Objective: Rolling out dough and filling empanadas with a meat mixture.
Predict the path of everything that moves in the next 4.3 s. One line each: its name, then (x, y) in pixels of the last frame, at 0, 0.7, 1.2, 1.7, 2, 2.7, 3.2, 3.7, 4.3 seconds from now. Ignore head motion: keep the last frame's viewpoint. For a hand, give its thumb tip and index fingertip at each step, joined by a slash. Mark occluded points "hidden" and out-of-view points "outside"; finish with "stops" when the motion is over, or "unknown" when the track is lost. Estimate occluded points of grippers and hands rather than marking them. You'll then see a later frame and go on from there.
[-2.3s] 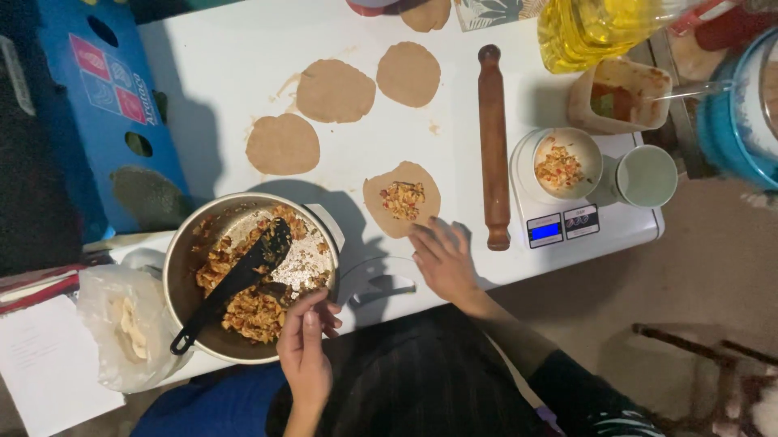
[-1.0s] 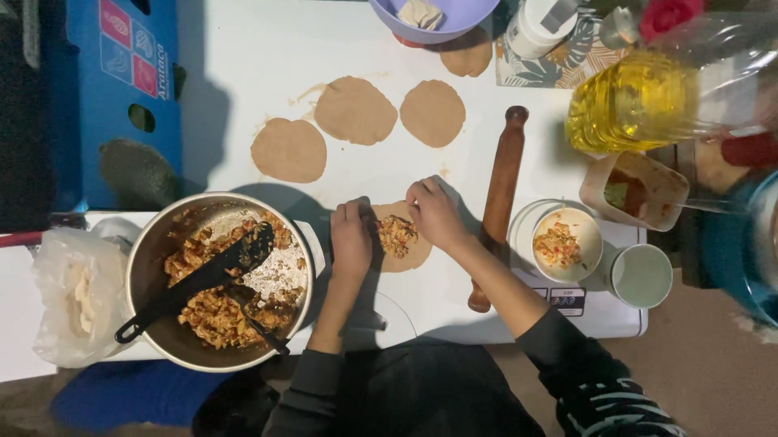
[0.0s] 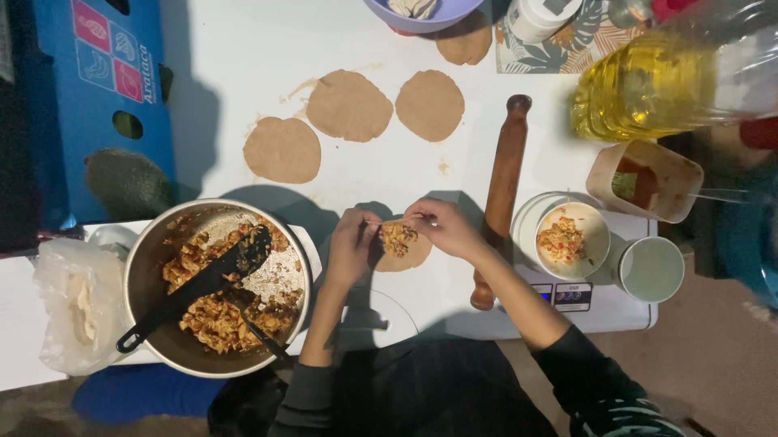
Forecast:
filled empanada dough: (399, 243) (394, 251) (395, 253) (400, 253) (399, 255) (398, 258) stops
left hand: (374, 222)/(374, 218) (374, 275)/(378, 271) (376, 282)/(385, 275) (387, 288)/(392, 280) (381, 289)/(390, 277) (383, 302)/(383, 275) (375, 308)/(376, 281) (365, 317)/(371, 297) (354, 331)/(369, 312)
right hand: (408, 223)/(406, 218) (413, 272)/(404, 267) (414, 279)/(403, 272) (404, 281)/(401, 274) (408, 287)/(402, 279) (408, 296)/(399, 279) (399, 302)/(391, 277) (386, 300)/(385, 271) (392, 297)/(388, 271)

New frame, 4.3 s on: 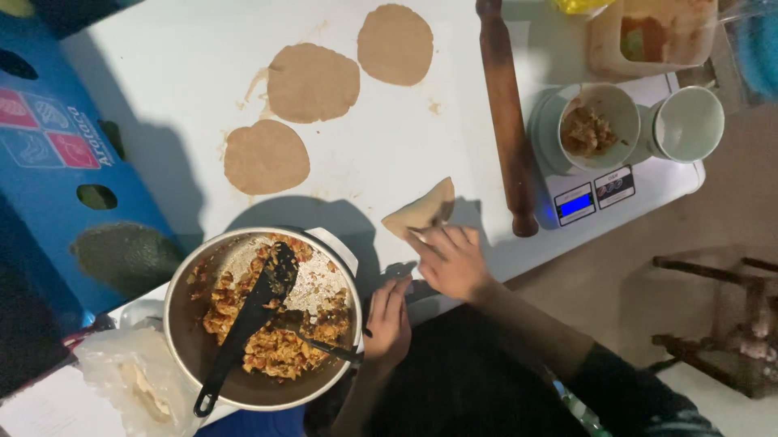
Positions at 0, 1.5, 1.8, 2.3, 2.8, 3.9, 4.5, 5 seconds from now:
filled empanada dough: (422, 211) (422, 211) (422, 211) (422, 211) (422, 211) (413, 226) (416, 212) (420, 212)
left hand: (400, 302)/(408, 279) (409, 289)/(411, 263) (408, 295)/(410, 267) (402, 306)/(407, 278) (394, 319)/(403, 295) (411, 270)/(395, 236) (433, 251)/(413, 218) (423, 242)/(402, 211)
right hand: (425, 257)/(412, 232) (453, 226)/(445, 204) (453, 230)/(444, 206) (442, 261)/(438, 232) (432, 274)/(429, 245) (443, 232)/(430, 198) (443, 245)/(425, 207) (447, 230)/(432, 193)

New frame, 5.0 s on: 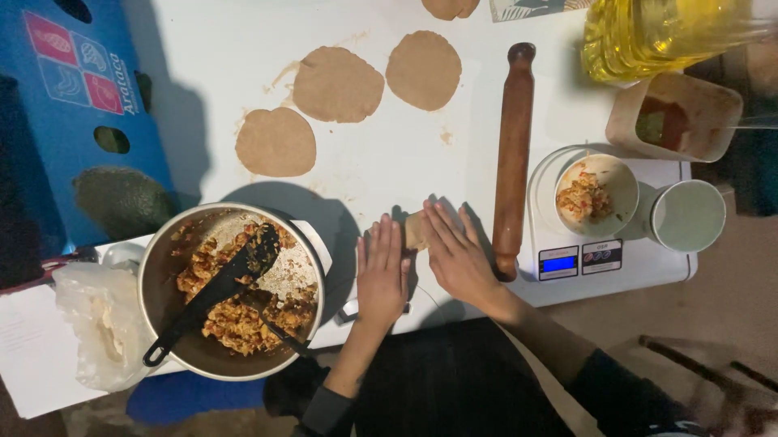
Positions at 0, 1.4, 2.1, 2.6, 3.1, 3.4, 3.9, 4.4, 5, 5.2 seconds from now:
filled empanada dough: (411, 231) (393, 222) (403, 229) (412, 227) (429, 225) (426, 194) (417, 239) (448, 248) (366, 245) (390, 291)
left hand: (407, 260)/(394, 225) (371, 227)/(366, 211) (394, 245)/(391, 236) (419, 236)/(415, 226) (380, 209)/(395, 184) (376, 202)/(410, 171) (361, 211)/(406, 169) (380, 228)/(440, 190) (315, 242)/(357, 201) (338, 272)/(409, 254)
right hand: (434, 254)/(427, 215) (398, 240)/(377, 218) (422, 245)/(388, 230) (427, 243)/(413, 231) (452, 241)/(428, 233) (443, 221)/(422, 210) (446, 248)/(414, 208) (472, 275)/(463, 226) (429, 330)/(429, 294) (414, 269)/(406, 252)

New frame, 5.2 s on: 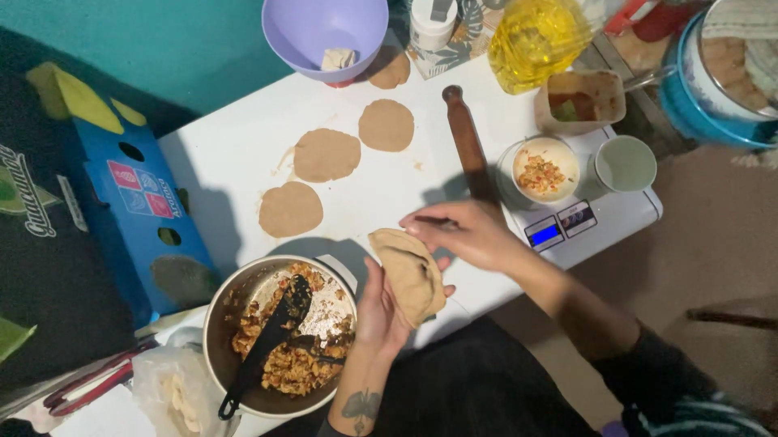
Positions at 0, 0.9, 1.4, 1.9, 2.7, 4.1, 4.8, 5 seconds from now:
filled empanada dough: (410, 274) (432, 301) (434, 300) (429, 298) (422, 295) (420, 279) (421, 277) (424, 284)
left hand: (363, 258)/(411, 235) (391, 268)/(448, 263) (391, 269)/(445, 264) (386, 271)/(437, 264) (376, 266)/(426, 247) (391, 263)/(411, 242) (390, 270)/(410, 246) (386, 274)/(413, 247)
right hand: (415, 234)/(408, 230) (416, 266)/(413, 254) (426, 264)/(421, 252) (441, 263)/(429, 247) (436, 260)/(431, 248) (434, 263)/(430, 250) (436, 253)/(433, 243) (447, 261)/(432, 244)

